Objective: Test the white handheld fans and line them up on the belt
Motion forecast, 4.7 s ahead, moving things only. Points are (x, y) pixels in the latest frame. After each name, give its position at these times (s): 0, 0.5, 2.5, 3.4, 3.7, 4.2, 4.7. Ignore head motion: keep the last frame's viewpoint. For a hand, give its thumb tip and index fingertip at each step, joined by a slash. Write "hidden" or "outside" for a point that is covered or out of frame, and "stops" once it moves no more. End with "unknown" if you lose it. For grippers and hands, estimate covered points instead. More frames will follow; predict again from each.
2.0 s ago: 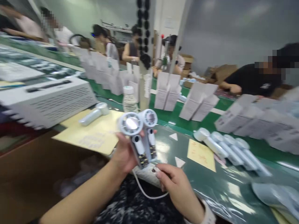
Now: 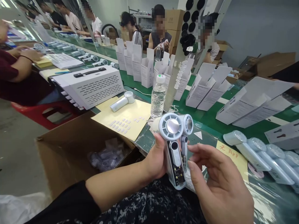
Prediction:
white handheld fan: (173, 148) (172, 145) (145, 139) (136, 147) (143, 145) (152, 153) (151, 153)
white handheld fan: (185, 138) (177, 118) (149, 115) (142, 124) (154, 133) (165, 136) (165, 137)
small flat metal blade: hidden hidden hidden (196, 124) (182, 143) hidden hidden
left hand: (153, 133)/(180, 152) (162, 146)/(188, 149) (144, 143)/(160, 136) (133, 155)/(151, 137) (131, 136)/(153, 140) (142, 139)/(166, 140) (143, 140)/(165, 147)
right hand: (191, 162)/(193, 147) (183, 161)/(185, 149) (173, 130)/(173, 128) (196, 114)/(198, 115) (174, 128)/(176, 123) (164, 150)/(165, 157) (163, 151)/(163, 159)

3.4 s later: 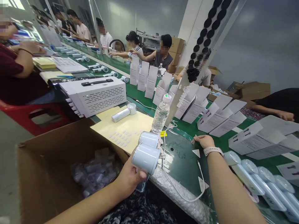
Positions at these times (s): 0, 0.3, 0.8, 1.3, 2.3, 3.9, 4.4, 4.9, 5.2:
white handheld fan: (144, 166) (150, 163) (159, 172) (159, 173) (158, 175) hidden hidden (147, 148) (127, 118)
white handheld fan: (150, 141) (159, 152) (173, 160) (173, 162) (174, 167) hidden hidden (175, 153) (178, 149)
small flat metal blade: (194, 141) (183, 161) hidden hidden hidden (169, 142) (169, 142) hidden hidden
left hand: (145, 175)/(157, 154) (140, 154)/(158, 157) (152, 158)/(172, 159) (153, 159)/(171, 166) (153, 159)/(168, 174) unknown
right hand: (195, 132)/(197, 132) (178, 146)/(179, 140) (171, 169)/(172, 178) (170, 171)/(170, 179) (164, 188)/(164, 200) (186, 76)/(192, 81) unknown

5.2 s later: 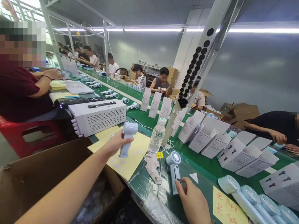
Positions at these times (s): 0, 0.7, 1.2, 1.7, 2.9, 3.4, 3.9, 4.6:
white handheld fan: (127, 138) (125, 131) (155, 177) (155, 185) (157, 177) (159, 181) (169, 201) (180, 198)
white handheld fan: (175, 171) (182, 166) stops
white handheld fan: (115, 136) (133, 127) (175, 174) (173, 176) (171, 175) (171, 173) (201, 216) (211, 217)
white charging cable: (158, 190) outside outside outside outside outside hidden hidden
left hand: (136, 139)/(130, 134) (129, 133)/(131, 132) (144, 169)/(162, 179) (143, 186)/(162, 188) (147, 164)/(163, 181) (147, 167)/(163, 181) (176, 216)/(182, 175) (190, 223)/(188, 201)
right hand: (180, 179)/(181, 185) (198, 194)/(195, 195) (172, 221)/outside (178, 218)/outside (158, 223)/outside outside outside/(186, 208) outside/(202, 208)

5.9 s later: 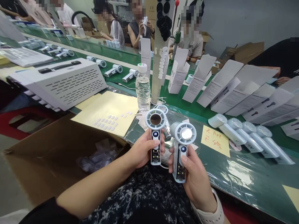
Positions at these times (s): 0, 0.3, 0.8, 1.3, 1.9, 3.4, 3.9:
white handheld fan: (156, 136) (156, 138) (158, 140) (156, 141) (157, 143) (159, 148) (168, 152)
white handheld fan: (182, 150) (183, 150) (184, 151) (183, 148) (186, 149) (189, 162) (194, 160)
left hand: (162, 143)/(163, 134) (163, 147)/(164, 144) (165, 149)/(165, 145) (155, 129)/(161, 136) (157, 135)/(164, 136) (160, 143)/(168, 146) (166, 151)/(172, 137)
right hand: (182, 153)/(175, 148) (182, 153)/(176, 145) (183, 152)/(177, 142) (182, 156)/(175, 143) (182, 159)/(182, 140) (198, 149)/(186, 150) (203, 148)/(193, 139)

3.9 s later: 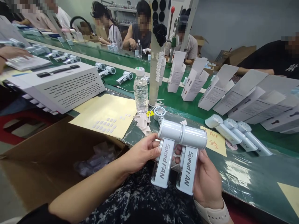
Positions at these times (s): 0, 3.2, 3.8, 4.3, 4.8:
white handheld fan: (166, 152) (121, 83) stops
white handheld fan: (190, 159) (131, 87) stops
white handheld fan: hidden (265, 176) (179, 173) (180, 167) (181, 162)
left hand: (163, 151)/(170, 137) (170, 167)/(172, 160) (178, 192)/(180, 196) (183, 184)/(181, 181) (193, 198)/(179, 163)
right hand: (199, 147)/(190, 139) (259, 179)/(263, 176) (184, 173)/(178, 158) (181, 169)/(177, 154) (186, 165)/(179, 150)

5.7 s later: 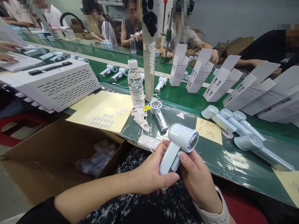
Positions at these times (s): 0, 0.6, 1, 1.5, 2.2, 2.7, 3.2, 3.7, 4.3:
white handheld fan: (176, 150) (176, 150) (174, 149) (171, 144) (174, 146) (174, 147) (173, 147) (168, 156) (158, 147)
left hand: (182, 177)/(174, 150) (180, 178)/(174, 150) (180, 177)/(173, 153) (176, 170)/(164, 150) (174, 169)/(162, 150) (173, 171)/(163, 150) (175, 175)/(163, 151) (163, 170)/(172, 172) (157, 159)/(164, 154)
right hand: (179, 152)/(175, 139) (179, 161)/(174, 141) (175, 158)/(173, 141) (178, 155)/(177, 156) (178, 158)/(177, 162) (175, 158)/(178, 160) (176, 158)/(179, 162) (188, 160)/(185, 168) (181, 152)/(176, 158)

